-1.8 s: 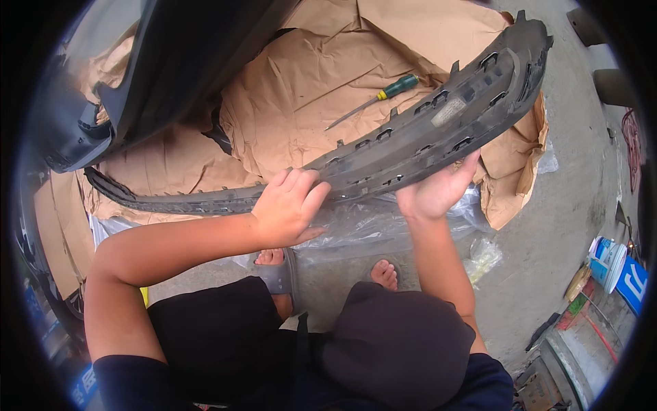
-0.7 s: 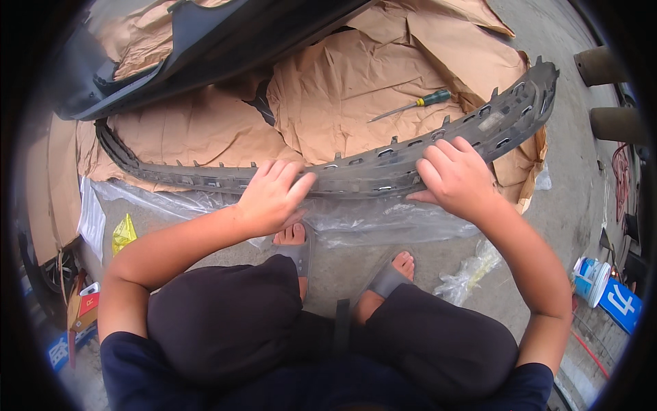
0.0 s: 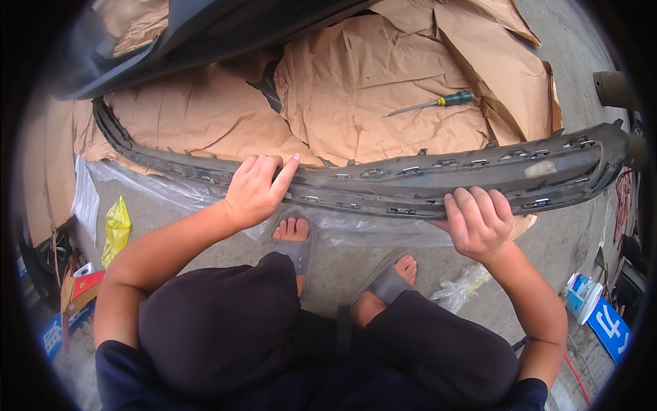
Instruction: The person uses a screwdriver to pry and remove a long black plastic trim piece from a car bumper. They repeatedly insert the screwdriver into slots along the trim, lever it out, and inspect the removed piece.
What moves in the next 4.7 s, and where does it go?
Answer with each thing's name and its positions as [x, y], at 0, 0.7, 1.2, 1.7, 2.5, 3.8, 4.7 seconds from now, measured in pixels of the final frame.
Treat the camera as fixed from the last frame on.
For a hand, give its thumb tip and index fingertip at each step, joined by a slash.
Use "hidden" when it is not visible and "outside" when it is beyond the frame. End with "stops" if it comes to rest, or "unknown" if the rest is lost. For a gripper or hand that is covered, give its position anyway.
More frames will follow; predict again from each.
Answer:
long black bumper trim with chrome strips: [313, 188] [314, 198] [310, 194] [299, 190] [312, 184] [339, 143] [339, 151]
green and yellow screwdriver: [436, 103] [436, 103] [436, 103] [436, 103] [436, 103] [460, 157] [414, 160]
left hand: [277, 183]/[297, 154] [276, 200]/[292, 164] [278, 193]/[291, 158] [283, 217]/[285, 145] [283, 218]/[280, 138] [325, 165]/[315, 135] [332, 170]/[322, 140]
right hand: [432, 217]/[451, 195] [446, 214]/[462, 193] [414, 202]/[417, 184] [386, 202]/[416, 173] [472, 203]/[500, 164] [473, 169]/[472, 159] [433, 181]/[428, 162]

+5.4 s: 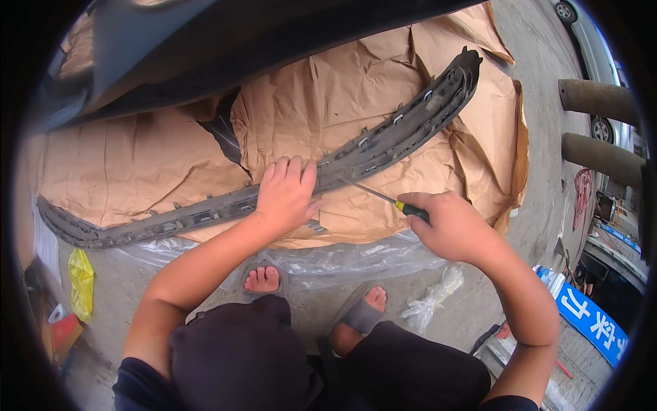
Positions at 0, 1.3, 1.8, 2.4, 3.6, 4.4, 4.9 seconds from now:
long black bumper trim with chrome strips: [323, 177] [335, 181] [334, 179] [333, 177] [330, 178] [323, 185] [323, 205]
green and yellow screwdriver: [397, 204] [398, 206] [395, 205] [395, 202] [395, 207] [432, 263] [430, 265]
left hand: [318, 200]/[311, 164] [334, 202]/[325, 170] [332, 200]/[323, 169] [330, 198]/[322, 166] [313, 202]/[322, 168] [306, 205]/[315, 172] [308, 224]/[318, 188]
right hand: [415, 219]/[407, 201] [416, 217]/[408, 202] [414, 217]/[404, 204] [419, 215]/[406, 201] [414, 218]/[407, 206] [455, 291]/[448, 264] [456, 298]/[451, 274]

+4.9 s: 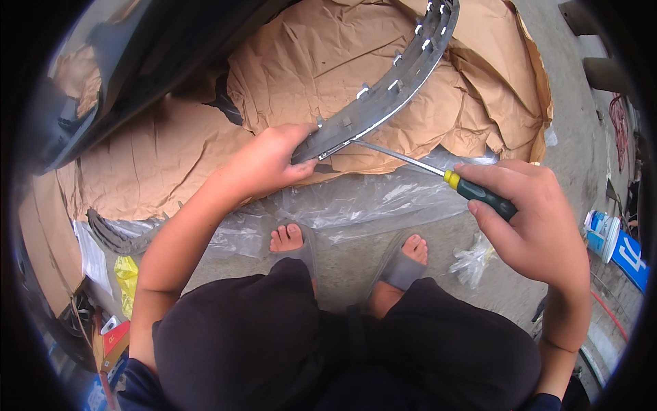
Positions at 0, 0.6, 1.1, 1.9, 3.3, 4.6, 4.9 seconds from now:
long black bumper trim with chrome strips: [323, 142] [341, 165] [346, 168] [348, 170] [339, 156] [333, 173] [337, 180]
green and yellow screwdriver: [448, 177] [411, 175] [409, 174] [410, 179] [410, 200] [398, 179] [386, 154]
left hand: [311, 163]/[315, 126] [336, 191]/[332, 149] [340, 194]/[337, 160] [336, 195]/[340, 163] [322, 183]/[329, 148] [337, 215]/[339, 186] [339, 222]/[342, 192]
right hand: [485, 208]/[468, 172] [452, 200]/[433, 181] [450, 204]/[428, 183] [456, 216]/[428, 190] [432, 240]/[418, 208] [434, 220]/[417, 193] [435, 194]/[420, 169]

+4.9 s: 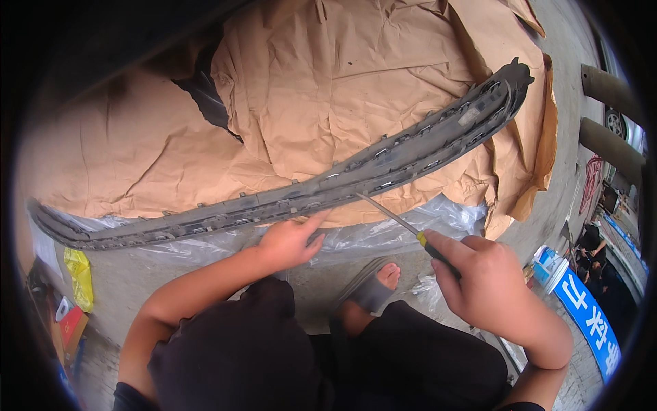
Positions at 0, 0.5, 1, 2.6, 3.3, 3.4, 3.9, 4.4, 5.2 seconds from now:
long black bumper trim with chrome strips: [320, 193] [317, 197] [317, 193] [340, 186] [334, 188] [333, 184] stops
green and yellow screwdriver: [420, 236] [403, 221] [395, 218] [371, 128] [381, 135] [381, 135] [381, 135] [381, 135] [532, 133]
left hand: [318, 240]/[324, 208] [319, 242]/[324, 210] [317, 239]/[323, 206] [348, 172]/[329, 136] [320, 213]/[312, 170] [320, 211]/[315, 170] [321, 204]/[324, 165] stops
right hand: [445, 270]/[436, 239] [429, 247]/[422, 225] [418, 241]/[412, 223] [365, 86]/[379, 68] [369, 198]/[383, 177] [367, 209]/[370, 187] [358, 198]/[356, 182] [360, 199]/[372, 173] [521, 93]/[513, 112]

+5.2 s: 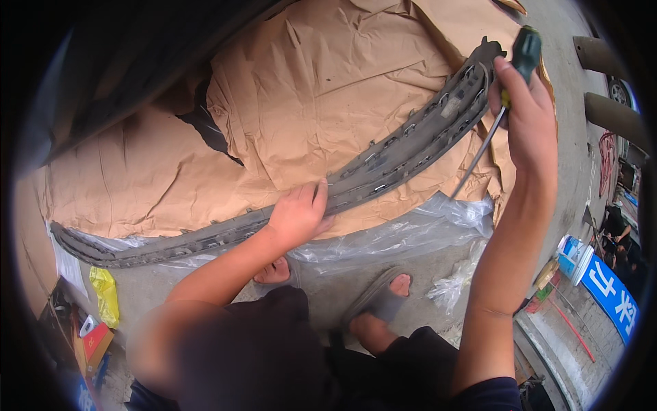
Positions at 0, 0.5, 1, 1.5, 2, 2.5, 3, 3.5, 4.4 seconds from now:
long black bumper trim with chrome strips: [337, 193] [340, 195] [340, 215] [334, 230] [285, 266] [210, 336] [224, 353] [247, 329] [332, 223]
green and yellow screwdriver: [503, 108] hidden hidden hidden [458, 252] stops
left hand: [327, 218]/[323, 180] [330, 223]/[325, 182] [331, 245]/[324, 197] [325, 255]/[319, 208] [287, 288]/[309, 221] outside/[237, 333] outside/[223, 351] [220, 377]/[208, 286] [424, 236]/[397, 201]
right hand: [489, 71]/[488, 94] [399, 218]/[402, 192] [386, 228]/[392, 200] [383, 245]/[393, 215] [408, 263]/[453, 228] [411, 341]/[509, 294] [539, 199]/[513, 188] [539, 243]/[484, 250] [511, 102]/[468, 115]

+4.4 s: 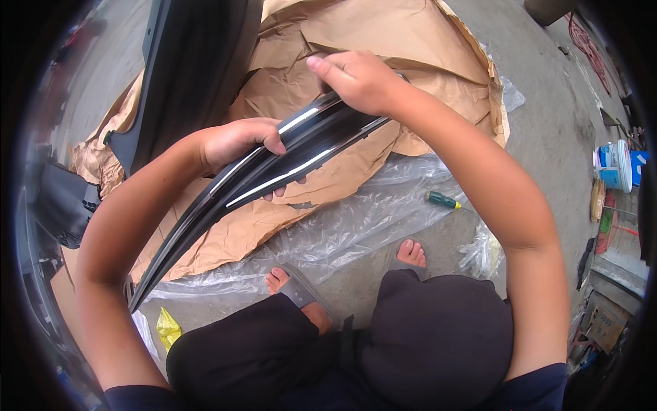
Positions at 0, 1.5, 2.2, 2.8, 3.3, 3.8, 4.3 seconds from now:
long black bumper trim with chrome strips: [251, 173] [241, 168] [250, 172] [289, 153] [297, 176] [294, 178] [285, 183]
left hand: [281, 151]/[307, 159] [276, 152]/[311, 141] [282, 175]/[308, 141] [284, 183]/[305, 122] [305, 209]/[326, 159] [291, 225]/[321, 165] [281, 225]/[314, 165]

